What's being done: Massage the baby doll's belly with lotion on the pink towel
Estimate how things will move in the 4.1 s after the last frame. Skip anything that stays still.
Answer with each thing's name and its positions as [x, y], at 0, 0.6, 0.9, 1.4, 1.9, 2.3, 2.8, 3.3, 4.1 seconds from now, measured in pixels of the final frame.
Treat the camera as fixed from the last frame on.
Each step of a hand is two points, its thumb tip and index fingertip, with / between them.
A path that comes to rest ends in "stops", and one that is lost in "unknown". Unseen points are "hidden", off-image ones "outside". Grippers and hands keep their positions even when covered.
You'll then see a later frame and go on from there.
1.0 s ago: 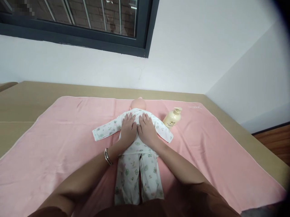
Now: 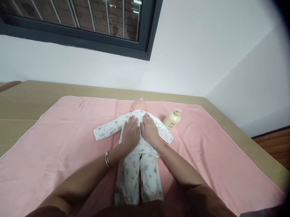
left hand: [137, 127]/[138, 118] [136, 124]/[137, 118] [136, 124]/[137, 116] [135, 124]/[133, 115] [135, 124]/[133, 115] [135, 124]/[133, 116] [141, 113]/[144, 109] [163, 101]/[169, 105] [158, 100]/[165, 101]
right hand: [142, 124]/[143, 116] [141, 134]/[140, 124] [140, 125]/[141, 117] [139, 127]/[136, 119] [139, 128]/[136, 120] [139, 128]/[135, 121] [156, 125]/[152, 113] [178, 116]/[175, 105] [178, 111]/[173, 107]

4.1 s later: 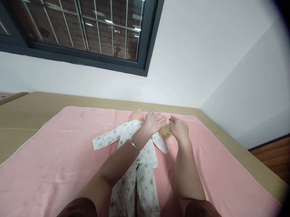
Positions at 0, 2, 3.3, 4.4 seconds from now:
left hand: [155, 111]/[161, 112] [149, 145]/[157, 135] [133, 131]/[143, 132] [134, 127]/[136, 123]
right hand: [173, 122]/[169, 117] [139, 155]/[131, 137] [129, 147]/[128, 129] [138, 137]/[135, 129]

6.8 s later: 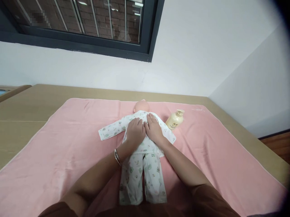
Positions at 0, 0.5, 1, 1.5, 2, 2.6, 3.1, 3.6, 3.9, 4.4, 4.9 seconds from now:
left hand: [143, 124]/[143, 120] [140, 121]/[140, 115] [140, 122]/[139, 118] [141, 123]/[140, 116] [141, 123]/[141, 117] [140, 122]/[140, 117] [143, 129]/[142, 121] [138, 121]/[138, 114] [139, 123]/[138, 116] [141, 124]/[140, 117] [141, 124]/[140, 116]
right hand: [146, 122]/[147, 114] [144, 126]/[143, 120] [145, 125]/[144, 117] [145, 124]/[144, 116] [144, 124]/[144, 115] [144, 129]/[144, 121] [145, 121]/[144, 114] [137, 137]/[141, 124] [144, 125]/[145, 117] [145, 123]/[147, 115] [143, 134]/[144, 125]

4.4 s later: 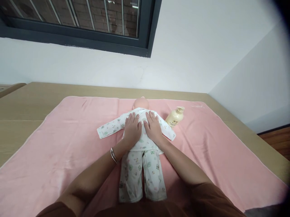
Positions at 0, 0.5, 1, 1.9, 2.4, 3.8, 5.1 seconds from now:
left hand: [140, 122]/[139, 115] [140, 122]/[139, 114] [141, 127]/[141, 122] [140, 123]/[139, 115] [139, 123]/[140, 116] stops
right hand: [145, 121]/[146, 113] [143, 132]/[144, 123] [145, 122]/[143, 116] [144, 124]/[144, 113] [144, 124]/[142, 115] unknown

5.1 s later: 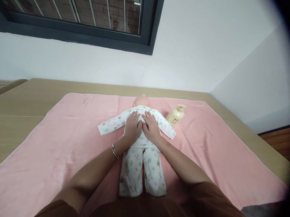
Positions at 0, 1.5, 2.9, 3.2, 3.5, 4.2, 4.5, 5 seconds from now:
left hand: [140, 121]/[141, 115] [140, 121]/[141, 115] [161, 100]/[168, 103] [149, 105]/[160, 107] [139, 107]/[149, 106] [139, 120]/[153, 116] [133, 122]/[150, 117] [129, 122]/[147, 120]
right hand: [144, 123]/[141, 115] [143, 122]/[141, 115] [185, 110]/[180, 106] [186, 108]/[180, 105] [184, 109]/[181, 103] [152, 140]/[150, 114] [157, 147]/[164, 115] [123, 196]/[125, 144]

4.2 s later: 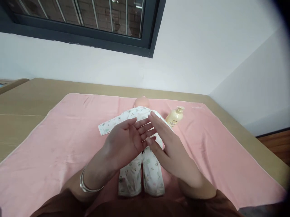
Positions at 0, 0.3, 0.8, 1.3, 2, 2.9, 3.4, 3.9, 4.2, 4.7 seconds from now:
left hand: [139, 120]/[152, 116] [134, 122]/[149, 118] [129, 122]/[146, 120] [136, 123]/[152, 120] [142, 124]/[151, 119] unknown
right hand: [151, 139]/[150, 115] [156, 146]/[163, 116] [122, 191]/[125, 142] [139, 147]/[138, 121] [138, 137]/[131, 122] [141, 123]/[139, 117] [127, 151]/[122, 133] [142, 122]/[137, 111] [129, 145]/[125, 129] [141, 125]/[136, 115]

